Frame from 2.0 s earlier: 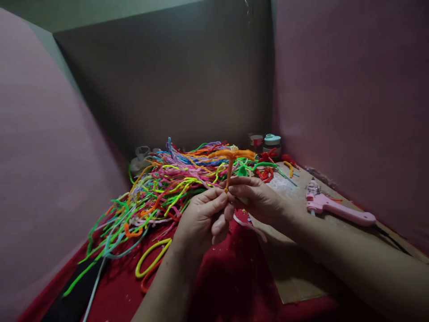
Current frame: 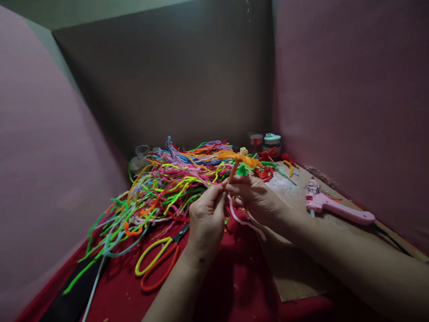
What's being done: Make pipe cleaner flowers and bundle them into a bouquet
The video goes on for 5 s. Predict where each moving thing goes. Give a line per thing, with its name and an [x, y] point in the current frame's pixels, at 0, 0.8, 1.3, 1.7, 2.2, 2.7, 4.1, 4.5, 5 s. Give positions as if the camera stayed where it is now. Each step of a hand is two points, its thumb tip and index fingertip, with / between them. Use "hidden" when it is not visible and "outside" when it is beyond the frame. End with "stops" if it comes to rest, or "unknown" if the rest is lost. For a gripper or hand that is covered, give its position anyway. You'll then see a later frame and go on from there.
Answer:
orange pipe cleaner flower: [239, 158] [244, 158] [242, 160] [242, 157] [270, 129] [289, 120] [249, 155] [246, 158] [240, 157]
green pipe cleaner leaf: hidden hidden hidden hidden [242, 182] [242, 182] [231, 152] [229, 156] [224, 156]
left hand: [231, 193]/[232, 195] [233, 193]/[237, 200] [230, 192]/[230, 198] [233, 200]/[238, 206] [228, 189]/[231, 194] [234, 191]/[237, 191] [229, 185]/[234, 179] [231, 190]/[234, 180] [226, 188]/[229, 179]
right hand: [228, 188]/[227, 182] [228, 188]/[223, 188] [229, 190]/[223, 185] [235, 193]/[230, 189] [251, 159]/[248, 160] [265, 143]/[264, 143] [233, 180]/[235, 179] [233, 182]/[233, 180] [229, 186]/[222, 185]

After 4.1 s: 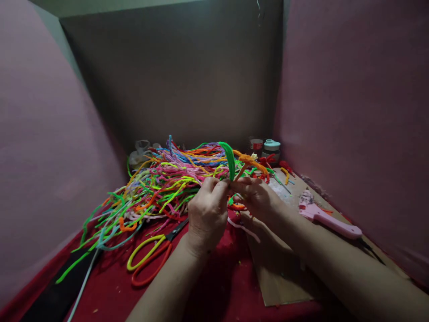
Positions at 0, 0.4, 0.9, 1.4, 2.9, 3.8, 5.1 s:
orange pipe cleaner flower: [247, 163] [244, 165] [239, 164] [238, 163] [238, 159] [240, 158] [236, 161]
green pipe cleaner leaf: [230, 158] [228, 162] [223, 162] [223, 164] [227, 169] [231, 168] [244, 174]
left hand: [226, 191]/[231, 185] [227, 195]/[230, 186] [223, 193]/[226, 184] [223, 194]/[227, 191] [225, 196]/[232, 194] [226, 194]/[230, 190] [228, 195]/[226, 208]
right hand: [230, 186]/[232, 185] [229, 187]/[229, 185] [225, 192]/[219, 190] [225, 192]/[219, 193] [225, 189]/[221, 182] [228, 187]/[227, 181] [227, 192]/[218, 183]

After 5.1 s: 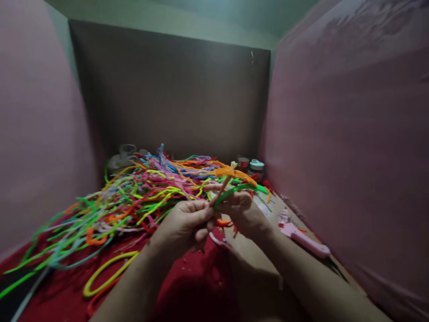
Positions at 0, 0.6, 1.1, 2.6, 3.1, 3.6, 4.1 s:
orange pipe cleaner flower: [231, 174] [234, 176] [239, 174] [236, 168] [238, 167] [241, 171] [232, 168]
green pipe cleaner leaf: [238, 188] [235, 188] [235, 191] [220, 168] [223, 173] [231, 178] [238, 178]
left hand: [222, 207]/[218, 220] [217, 205]/[220, 210] [222, 212]/[219, 218] [224, 206]/[224, 212] [223, 204]/[219, 217] stops
right hand: [221, 204]/[213, 194] [217, 201]/[212, 198] [224, 206]/[217, 203] [223, 201]/[223, 198] [222, 202]/[216, 195] stops

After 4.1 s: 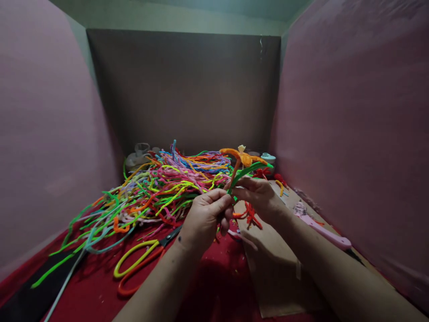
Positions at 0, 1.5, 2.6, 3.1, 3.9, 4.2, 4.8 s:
orange pipe cleaner flower: [241, 159] [242, 159] [247, 168] [235, 161] [240, 158] [244, 158] [246, 157]
green pipe cleaner leaf: [247, 170] [229, 162] [241, 179] [242, 170] [230, 165] [231, 162] [234, 166]
right hand: [232, 192]/[228, 186] [234, 194]/[228, 191] stops

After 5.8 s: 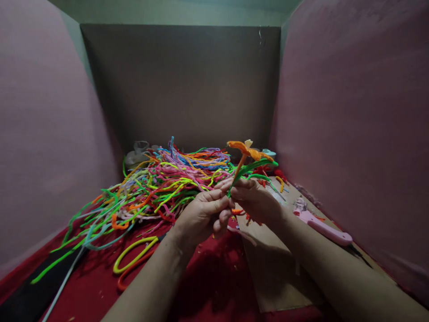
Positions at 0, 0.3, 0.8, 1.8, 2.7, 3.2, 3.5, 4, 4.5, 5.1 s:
orange pipe cleaner flower: [246, 152] [243, 155] [237, 152] [239, 154] [247, 155] [243, 154] [238, 150] [234, 152] [233, 148] [238, 151]
green pipe cleaner leaf: [250, 167] [251, 166] [239, 161] [228, 157] [236, 163] [233, 169] [243, 162] [245, 163] [237, 158] [230, 157]
left hand: [231, 197]/[232, 205] [228, 194]/[230, 201] [227, 187]/[223, 199] [226, 195]/[229, 197] [229, 193]/[230, 203] [227, 192]/[228, 201] [231, 192]/[231, 201] [232, 192]/[229, 199] [230, 192]/[230, 195] [227, 193]/[228, 201]

